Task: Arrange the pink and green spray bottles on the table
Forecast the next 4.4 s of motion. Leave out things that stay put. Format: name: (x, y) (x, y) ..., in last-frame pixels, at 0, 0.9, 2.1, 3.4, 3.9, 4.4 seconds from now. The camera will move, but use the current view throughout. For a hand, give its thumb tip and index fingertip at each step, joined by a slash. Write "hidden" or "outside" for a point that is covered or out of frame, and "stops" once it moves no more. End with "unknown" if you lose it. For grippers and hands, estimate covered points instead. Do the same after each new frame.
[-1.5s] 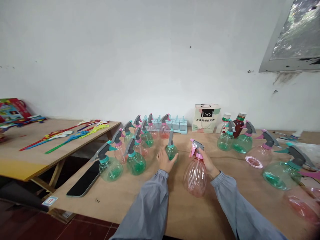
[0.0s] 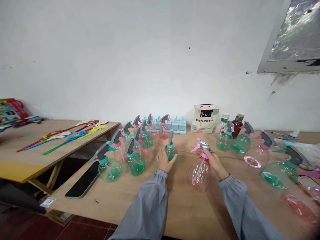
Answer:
pink spray bottle: (201, 169) (236, 152) (235, 148) stops
green spray bottle: (170, 149) (170, 149) (195, 162) (191, 172) (190, 170) (192, 165)
pink spray bottle: (164, 130) (164, 130) (164, 128) (166, 150) stops
left hand: (175, 154)/(166, 145) (175, 154)/(166, 145) (166, 130)/(168, 126) (171, 155)/(172, 149) stops
right hand: (204, 148)/(199, 150) (241, 142)/(258, 137) (191, 152)/(189, 147) (190, 155)/(187, 154) (193, 152)/(191, 151) (197, 150)/(198, 149)

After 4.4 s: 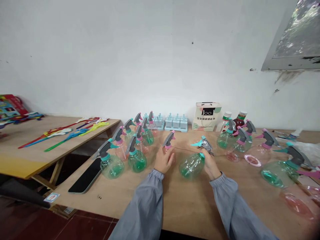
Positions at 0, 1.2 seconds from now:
green spray bottle: (193, 163) (256, 169)
pink spray bottle: (168, 148) (175, 150)
left hand: (172, 154)/(173, 147) (180, 160)/(181, 150)
right hand: (199, 148)/(199, 147) (237, 165)/(250, 157)

